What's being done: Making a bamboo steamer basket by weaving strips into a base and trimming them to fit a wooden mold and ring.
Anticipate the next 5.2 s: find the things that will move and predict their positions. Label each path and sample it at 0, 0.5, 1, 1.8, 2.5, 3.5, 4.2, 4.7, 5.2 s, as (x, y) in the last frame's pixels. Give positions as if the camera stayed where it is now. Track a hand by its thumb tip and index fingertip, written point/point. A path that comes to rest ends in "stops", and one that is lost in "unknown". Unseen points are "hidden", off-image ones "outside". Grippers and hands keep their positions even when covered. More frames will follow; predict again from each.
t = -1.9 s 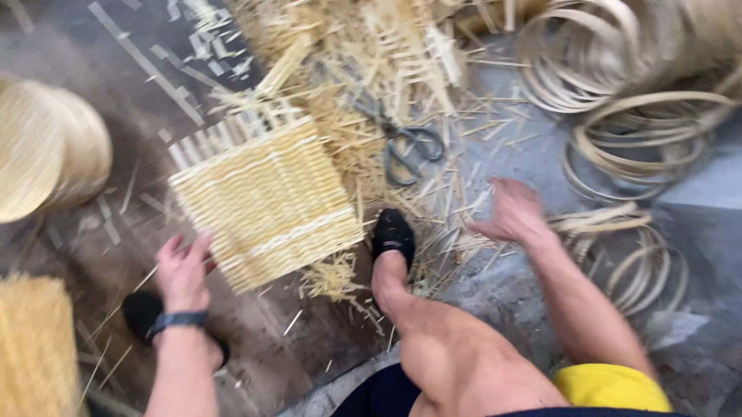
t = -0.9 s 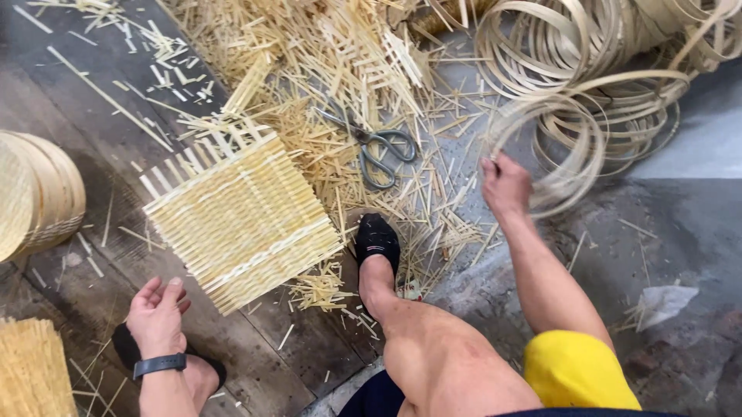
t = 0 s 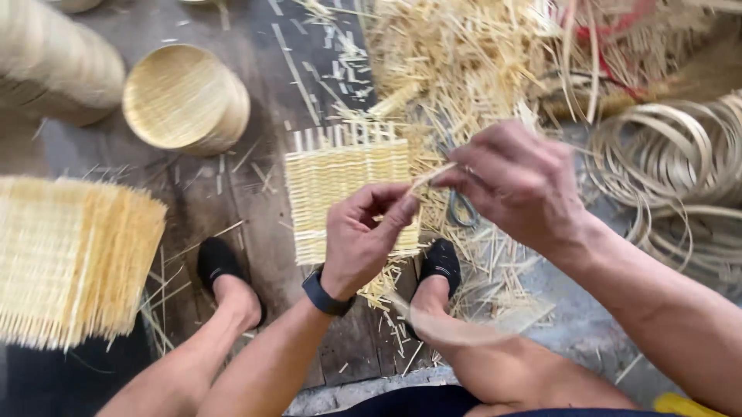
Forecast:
square woven bamboo mat: (342, 185) (342, 185) (342, 185) (342, 185) (342, 185) (349, 206) (347, 208) (357, 209) (343, 196)
single bamboo ring: (464, 255) (399, 292) (350, 206) (355, 202) (357, 203) (351, 210) (348, 211) (356, 214) hidden
left hand: (409, 204)/(411, 190) (312, 178)/(333, 233) (252, 180)/(277, 186) (307, 210)/(302, 204) (311, 211)/(306, 207) (312, 199)/(304, 192) (336, 169)/(338, 168) (336, 169)/(340, 169) (358, 229)/(367, 218)
right hand: (444, 173)/(460, 150) (359, 226)/(354, 228) (425, 152)/(409, 171) (399, 194)/(404, 187) (403, 197)/(409, 190) (357, 214)/(374, 180) (343, 180)/(344, 161) (376, 149)/(369, 157) (489, 217)/(493, 215)

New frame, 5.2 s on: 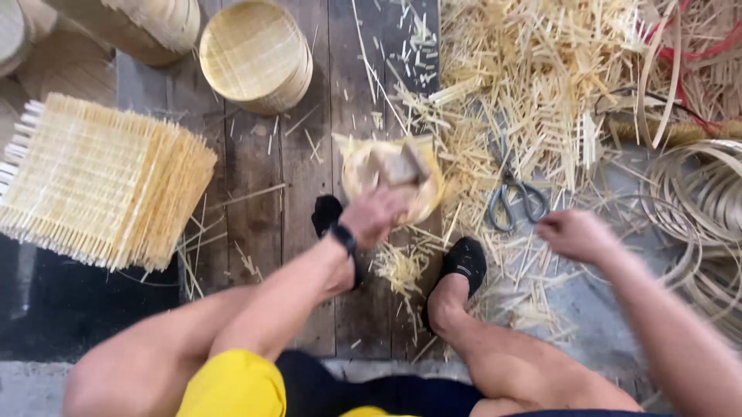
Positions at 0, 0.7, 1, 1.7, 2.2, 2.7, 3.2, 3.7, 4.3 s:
square woven bamboo mat: (388, 180) (392, 188) (391, 199) (397, 209) (389, 205) (385, 201) (389, 208) (392, 207) (393, 199)
large metal scissors: (508, 180) (496, 214) (476, 203) (455, 197) (459, 198) (452, 199) (453, 198) (447, 192) (457, 195)
round wooden mold: (394, 177) (392, 187) (393, 198) (398, 209) (391, 205) (387, 201) (391, 209) (395, 209) (393, 202)
left hand: (396, 217)/(409, 207) (404, 216)/(375, 156) (402, 222)/(384, 164) (394, 241)/(411, 185) (395, 242)/(388, 175) (418, 223)/(377, 169) (406, 237)/(410, 202) (394, 243)/(420, 212) (404, 228)/(398, 172)
right hand: (537, 231)/(541, 230) (484, 232)/(499, 227) (469, 218)/(491, 204) (462, 208)/(483, 203) (476, 208)/(487, 205) (470, 209)/(480, 206) (454, 213)/(477, 200) (456, 206)/(480, 202) (469, 206)/(485, 203)

